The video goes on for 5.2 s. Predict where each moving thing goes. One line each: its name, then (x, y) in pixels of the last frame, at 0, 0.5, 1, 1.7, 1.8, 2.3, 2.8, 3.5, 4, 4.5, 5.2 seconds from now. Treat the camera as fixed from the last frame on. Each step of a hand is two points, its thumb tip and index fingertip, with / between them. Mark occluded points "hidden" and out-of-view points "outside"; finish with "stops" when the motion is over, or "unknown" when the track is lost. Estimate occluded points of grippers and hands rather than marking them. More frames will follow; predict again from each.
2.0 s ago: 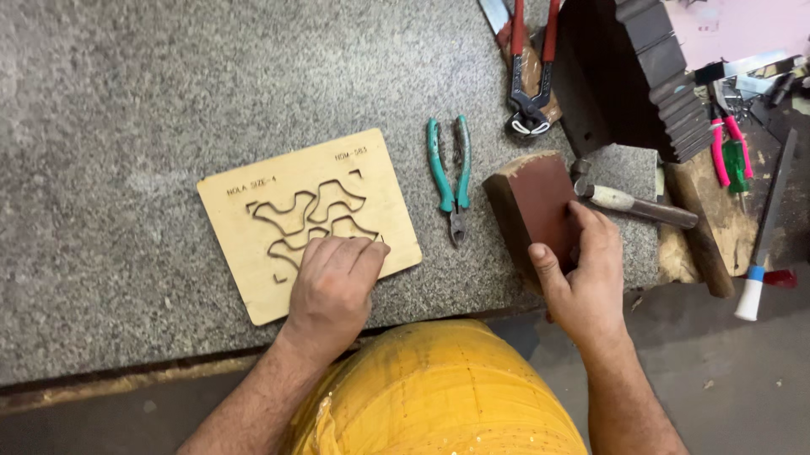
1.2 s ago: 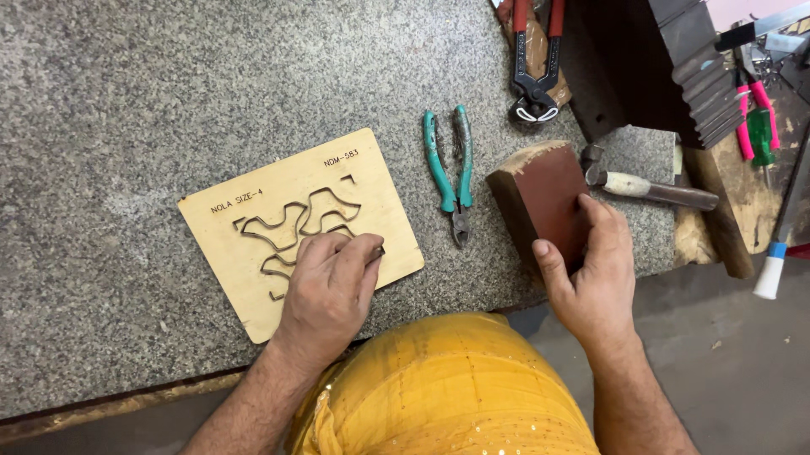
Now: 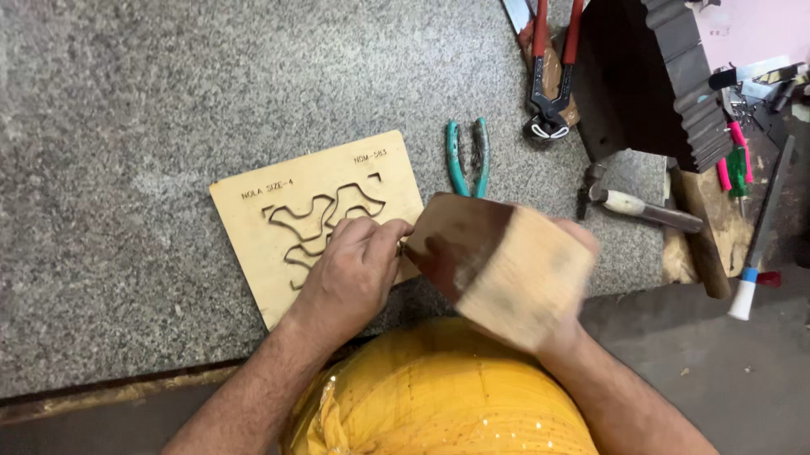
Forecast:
wooden cutting die board: (321, 229) (332, 242) (334, 247) (330, 242) (329, 234) (327, 235) (326, 244) (353, 212) (353, 170) (353, 170) (370, 220)
reddish-brown wooden block: (496, 268) (511, 291) (480, 276) (615, 274) (606, 279) (524, 255) (555, 236) (586, 201) stops
left hand: (394, 252)/(403, 229) (393, 306)/(372, 245) (390, 296)/(376, 256) (390, 303)/(367, 253) (390, 297)/(368, 249) (389, 296)/(365, 250) (357, 276)/(318, 228) (313, 262)/(266, 163) (312, 231)/(281, 174) unknown
right hand: (452, 302)/(477, 231) (450, 315)/(476, 247) (456, 316)/(481, 237) (469, 304)/(494, 240) (450, 305)/(459, 249) (459, 295)/(473, 246) (533, 274)/(602, 198) (607, 97)/(650, 50) outside outside (441, 269)/(452, 200)

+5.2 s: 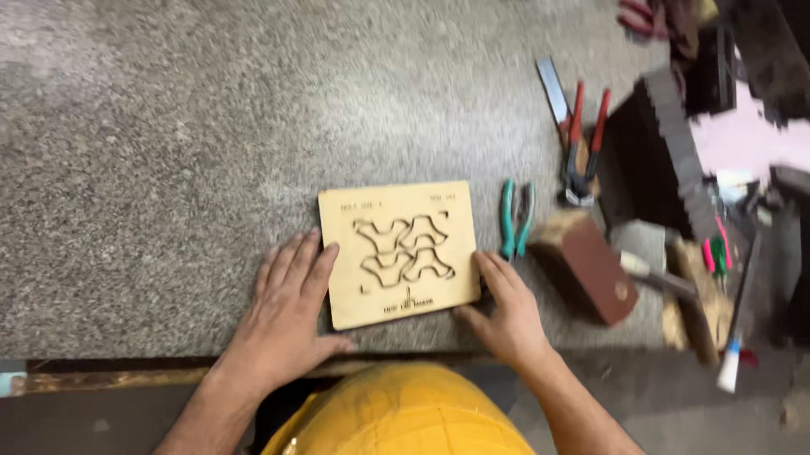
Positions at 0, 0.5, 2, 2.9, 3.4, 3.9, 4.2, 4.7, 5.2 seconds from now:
wooden cutting die board: (400, 253) (407, 272) (383, 276) (382, 268) (382, 268) (384, 269) (386, 268) (386, 268) (382, 252)
left hand: (351, 343)/(332, 233) (299, 306)/(300, 272) (276, 288)/(270, 254) (310, 300)/(298, 256) (311, 299)/(299, 257) (316, 299)/(301, 259) (316, 298)/(302, 260) (318, 298)/(304, 261) (387, 285)/(370, 231)
right hand: (456, 306)/(476, 246) (507, 290)/(508, 267) (474, 317)/(475, 271) (459, 286)/(463, 246) (458, 286)/(462, 245) (459, 285)/(461, 244) (460, 284)/(462, 243) (461, 285)/(464, 246) (505, 232)/(529, 192)

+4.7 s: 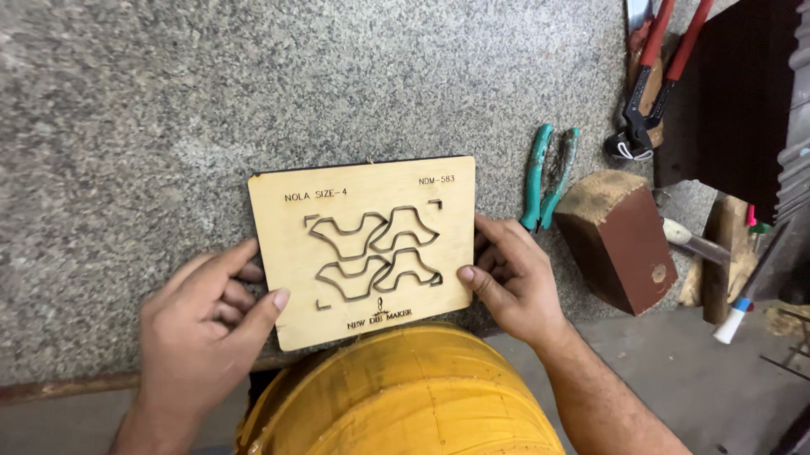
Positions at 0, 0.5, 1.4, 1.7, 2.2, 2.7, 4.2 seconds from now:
wooden cutting die board: (370, 250) (367, 246) (377, 266) (375, 268) (370, 257) stops
teal-handled cutting pliers: (545, 183) (548, 186) (587, 230) (547, 243) (517, 238) (520, 243) (537, 225)
left hand: (279, 292)/(256, 241) (373, 288)/(351, 216) (393, 288)/(381, 233) stops
right hand: (462, 270)/(471, 219) (525, 205)/(571, 159) (604, 252)/(641, 229) (568, 269)/(584, 253) (516, 246)/(528, 255) (515, 247)/(547, 257) (554, 231)/(560, 234)

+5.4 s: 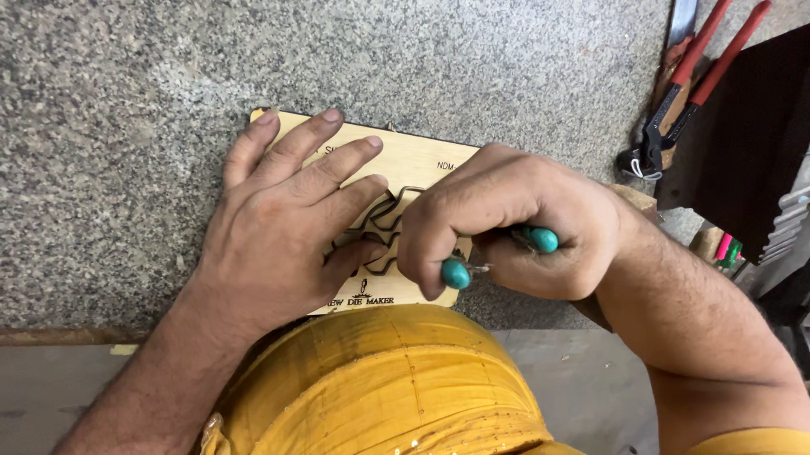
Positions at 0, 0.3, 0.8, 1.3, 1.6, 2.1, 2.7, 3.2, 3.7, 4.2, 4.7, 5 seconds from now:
wooden cutting die board: (362, 217) (362, 218) (362, 221) (363, 221) (362, 222) (365, 221) (366, 243) (364, 247) (370, 272) (360, 314) (231, 319) (89, 331)
teal-handled cutting pliers: (494, 257) (494, 268) (536, 223) (559, 222) (554, 205) (626, 188) (527, 158) stops
left hand: (369, 249)/(379, 192) (367, 249)/(378, 189) (380, 261)/(376, 198) (379, 259)/(377, 199) (378, 259)/(376, 199) (377, 257)/(379, 197) (335, 233)/(306, 172) (248, 285)/(221, 237) (263, 306)/(247, 259) (213, 348)/(181, 295) (77, 392)/outside outside
right hand: (498, 253)/(444, 288) (500, 259)/(443, 287) (541, 237)/(527, 199) (561, 232)/(547, 232) (539, 216)/(540, 220) (642, 201)/(690, 99) (512, 164)/(578, 107) (466, 267)/(475, 237) (464, 282)/(479, 246) (446, 327)/(482, 266) (389, 326)/(419, 239) (328, 285)/(359, 206)

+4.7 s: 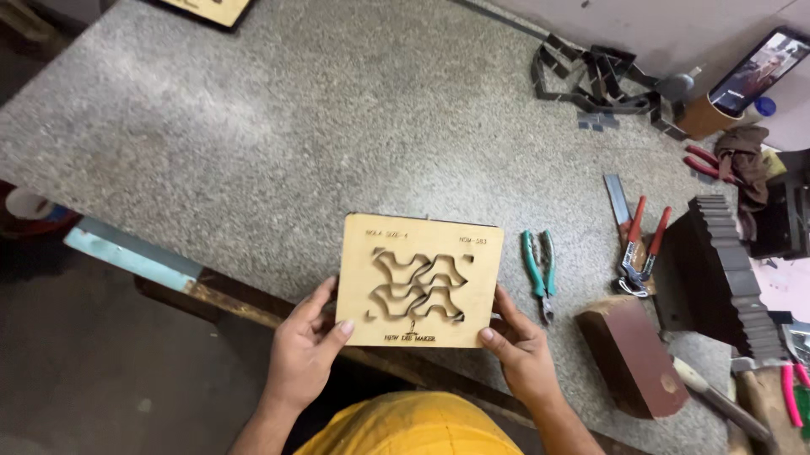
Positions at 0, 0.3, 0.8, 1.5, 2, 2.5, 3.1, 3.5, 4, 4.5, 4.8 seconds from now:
wooden cutting die board: (418, 282) (379, 267) (346, 259) (484, 279) (450, 264) (488, 265) (485, 271) (468, 272) (430, 255) (321, 206) (295, 114)
reddish-brown wooden block: (632, 356) (632, 356) (632, 356) (659, 319) (565, 247) (787, 266) (607, 295) stops
left hand: (349, 323)/(334, 282) (309, 304)/(308, 274) (293, 256)/(293, 237) (408, 276)/(417, 267) (414, 264)/(421, 256) (416, 261)/(424, 254) (408, 262)/(417, 257) (411, 260)/(415, 253) (375, 242)/(372, 234) (278, 173)/(283, 172) (166, 28)/(160, 24)
right hand: (483, 333)/(492, 288) (448, 305)/(461, 262) (448, 301)/(456, 269) (640, 337)/(697, 293) (522, 303)/(660, 229) (695, 302)/outside (579, 279)/(601, 250) (490, 244)/(488, 242) (510, 277)/(509, 231) (396, 230)/(396, 209) (369, 161)/(373, 151)

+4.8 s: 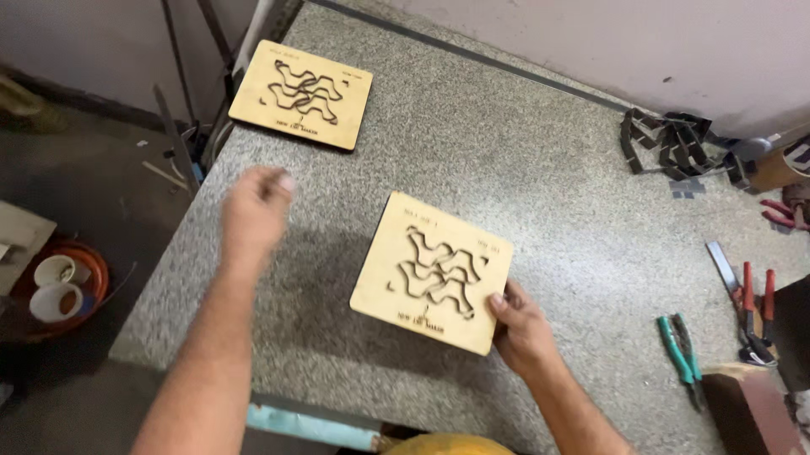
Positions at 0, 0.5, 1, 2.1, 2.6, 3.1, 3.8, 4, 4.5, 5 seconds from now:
wooden cutting die board: (433, 273) (395, 198) (492, 273) (418, 215) (334, 59) (291, 101) (291, 101) hidden hidden hidden
wooden cutting die board: (302, 95) (318, 117) (401, 260) (405, 284) (328, 113) (293, 145) hidden hidden hidden hidden
left hand: (292, 187)/(282, 180) (258, 136)/(254, 122) (364, 290)/(354, 269) (361, 281)/(338, 222) (297, 127)/(254, 72) (320, 435)/(317, 411) outside outside outside outside
right hand: (490, 297)/(483, 277) (466, 231)/(467, 211) (555, 306)/(546, 278) (457, 302)/(491, 252) (381, 171)/(407, 117) (432, 416)/(427, 383) outside outside outside/(476, 449) outside/(507, 453)

